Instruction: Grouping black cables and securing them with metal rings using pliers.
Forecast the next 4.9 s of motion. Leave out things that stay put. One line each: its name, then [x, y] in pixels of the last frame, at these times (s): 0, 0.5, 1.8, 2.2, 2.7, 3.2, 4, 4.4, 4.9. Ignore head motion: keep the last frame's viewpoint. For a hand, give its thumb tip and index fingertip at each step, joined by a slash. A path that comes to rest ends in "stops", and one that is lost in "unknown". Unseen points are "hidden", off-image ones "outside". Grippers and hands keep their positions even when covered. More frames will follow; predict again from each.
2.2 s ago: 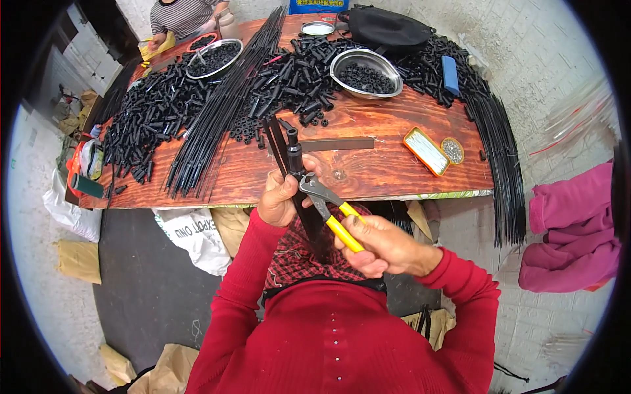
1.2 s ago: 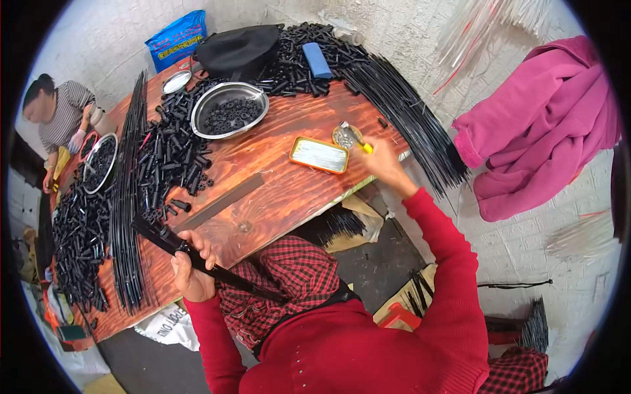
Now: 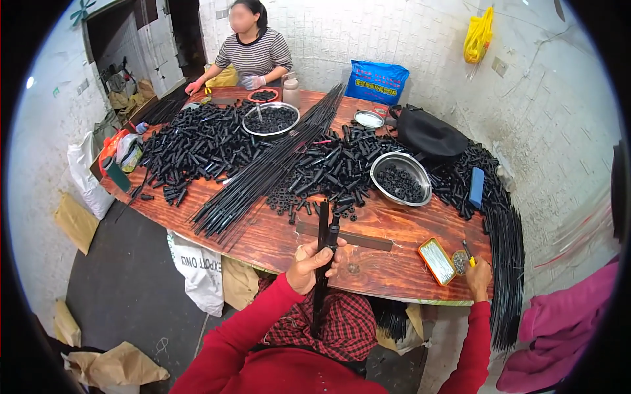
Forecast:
yellow-handled pliers: [470, 257] [451, 255] [381, 269] [380, 268] [374, 268] [384, 284] stops
bundle of black rods with plastic hub: [322, 266] [326, 268] [337, 285] [336, 285] [334, 282] stops
left hand: [326, 249]/[340, 244] [333, 258]/[346, 248] [345, 276]/[359, 262] [344, 276]/[358, 262] [340, 274]/[357, 259] [339, 269]/[357, 254] [344, 268]/[360, 255] [338, 271]/[355, 260] [342, 271]/[356, 260]
right hand: [469, 264]/[473, 262] [439, 261]/[439, 262] [365, 276]/[364, 284] [363, 276]/[363, 284] [354, 273]/[349, 267] [373, 290]/[377, 304] [373, 293]/[373, 298] [371, 295]/[369, 307] [373, 291]/[376, 304]

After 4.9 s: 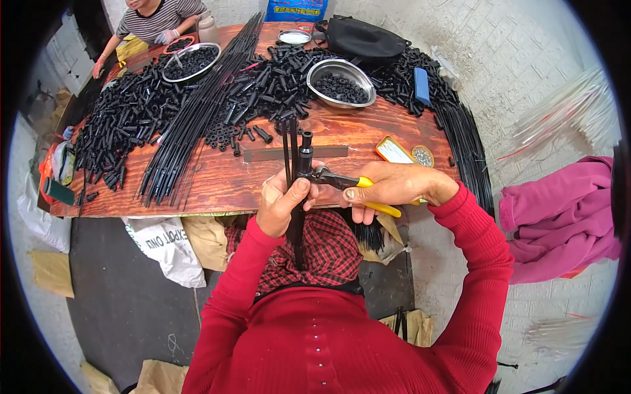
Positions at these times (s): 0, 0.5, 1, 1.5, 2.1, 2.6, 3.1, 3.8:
yellow-handled pliers: [355, 184] [328, 176] [327, 172] [329, 175] [328, 184] [333, 191] stops
bundle of black rods with plastic hub: [298, 195] [289, 186] [276, 187] [286, 191] [278, 191] [279, 191] [283, 189] [284, 189]
left hand: [305, 180]/[316, 167] [295, 163]/[299, 147] [266, 161]/[289, 153] [279, 166]/[295, 158] [263, 161]/[288, 155] [293, 186]/[290, 155] [299, 188]/[296, 158] [296, 190]/[296, 160]
right hand: [345, 194]/[351, 209] [325, 183]/[332, 185] [322, 182]/[306, 162] [332, 188]/[341, 184] [309, 187]/[321, 206] [321, 198]/[326, 215] [327, 198]/[331, 217] [329, 200]/[326, 208]

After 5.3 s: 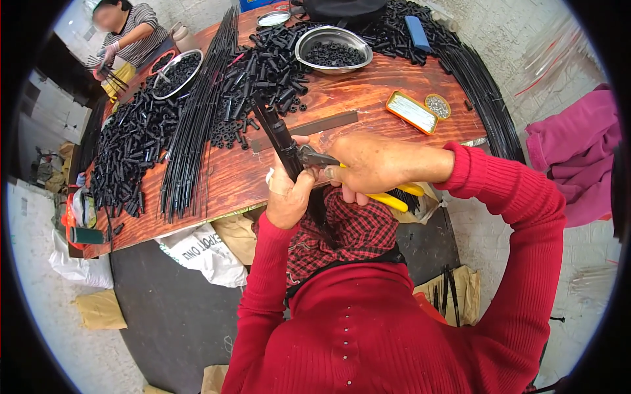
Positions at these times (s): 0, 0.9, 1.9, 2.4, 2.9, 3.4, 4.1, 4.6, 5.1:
yellow-handled pliers: [339, 167] [316, 159] [348, 165] [332, 175] [312, 175] [343, 149] [354, 142] stops
bundle of black rods with plastic hub: [294, 170] [289, 173] [290, 175] [286, 176] [275, 182] [277, 183] [299, 176] [251, 197] [256, 190]
left hand: [309, 170]/[304, 137] [304, 175]/[300, 145] [307, 179]/[310, 162] [302, 174]/[299, 161] [287, 174]/[281, 146] [289, 179]/[282, 143] [302, 166]/[307, 164] [223, 187]/[233, 189] [247, 182]/[254, 184]
right hand: [331, 174]/[315, 153] [341, 159]/[339, 151] [325, 171]/[343, 189] [313, 179]/[329, 198] [297, 177]/[302, 189] [339, 158]/[348, 144] [369, 162]/[369, 157] [308, 200]/[303, 196] [272, 179]/[284, 176]

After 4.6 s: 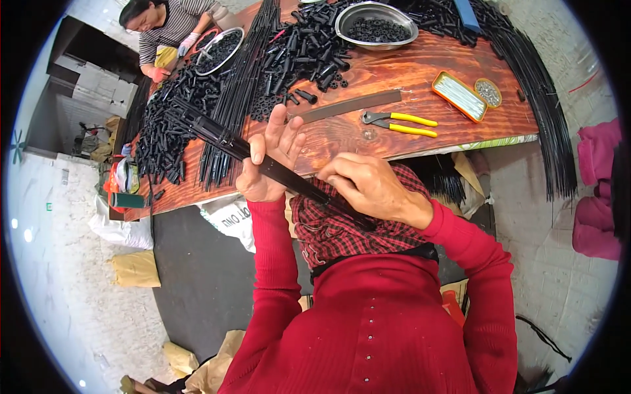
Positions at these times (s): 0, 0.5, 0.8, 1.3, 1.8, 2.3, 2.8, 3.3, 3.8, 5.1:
bundle of black rods with plastic hub: [274, 171] [281, 164] [290, 161] [257, 176] [262, 199] [277, 164] [275, 144] [276, 152] [273, 160] [245, 203]
left hand: [246, 160]/[257, 162] [271, 156]/[280, 159] [279, 151]/[289, 154] [215, 160]/[225, 158] [209, 178]/[222, 167] [272, 147]/[275, 145] [274, 132]/[279, 133] [280, 140]/[284, 140] [276, 145]/[277, 144] [186, 172]/[192, 175]
right hand: [336, 178]/[331, 174] [301, 154]/[314, 153] [315, 154]/[323, 154] [418, 192]/[420, 192] [393, 240]/[395, 239] [413, 105]/[417, 104] [400, 76]/[397, 79] [394, 66]/[389, 69] [393, 70]/[387, 68] [373, 255]/[361, 216]

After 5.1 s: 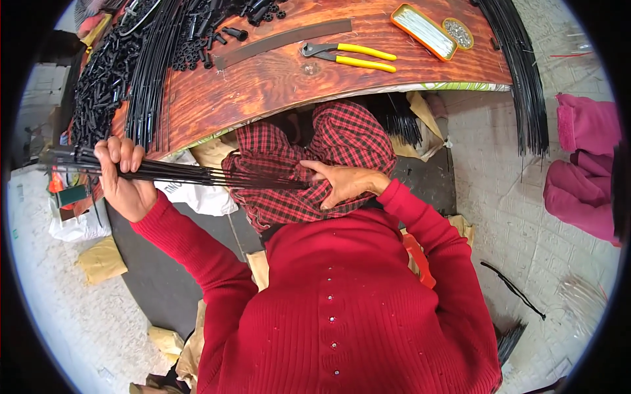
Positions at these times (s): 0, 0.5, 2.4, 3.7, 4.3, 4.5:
bundle of black rods with plastic hub: [168, 172] [176, 186] [207, 200] [332, 118] [287, 115] [269, 115]
left hand: [98, 153]/[105, 154] [98, 180]/[106, 183] [111, 200]/[114, 205] [320, 165]/[333, 162] [279, 75]/[238, 16] [265, 69]/[234, 19]
right hand: [326, 208]/[309, 165] [326, 189]/[315, 172] [316, 195]/[304, 181] [300, 127]/[316, 156] [270, 148]/[287, 143] [287, 96]/[288, 67]

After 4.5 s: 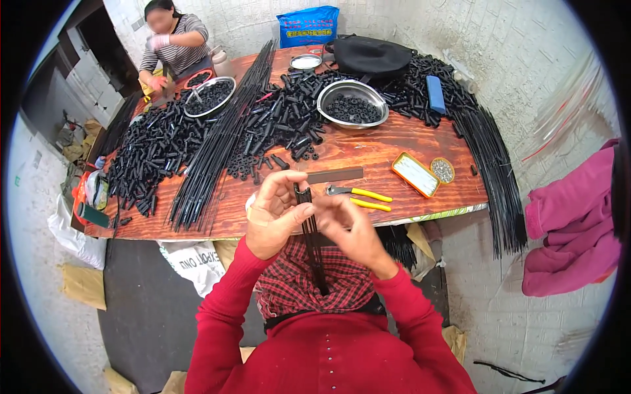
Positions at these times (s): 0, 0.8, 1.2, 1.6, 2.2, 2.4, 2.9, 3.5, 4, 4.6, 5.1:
left hand: [314, 210]/[301, 174] [315, 213]/[300, 171] [317, 214]/[302, 169] [318, 218]/[311, 177] [312, 214]/[306, 191] [312, 218]/[305, 200] [306, 215]/[301, 204] [301, 225]/[294, 213] [301, 227]/[301, 216] [299, 229]/[298, 218] [296, 224]/[296, 215]
right hand: [320, 226]/[322, 206] [330, 196]/[316, 186] [327, 193]/[321, 185] [348, 166]/[339, 162] [321, 211]/[320, 201] [322, 211]/[320, 206] [319, 207]/[317, 206] [313, 210]/[312, 214] [317, 209]/[311, 209] [314, 211]/[311, 212] [303, 225]/[309, 214]

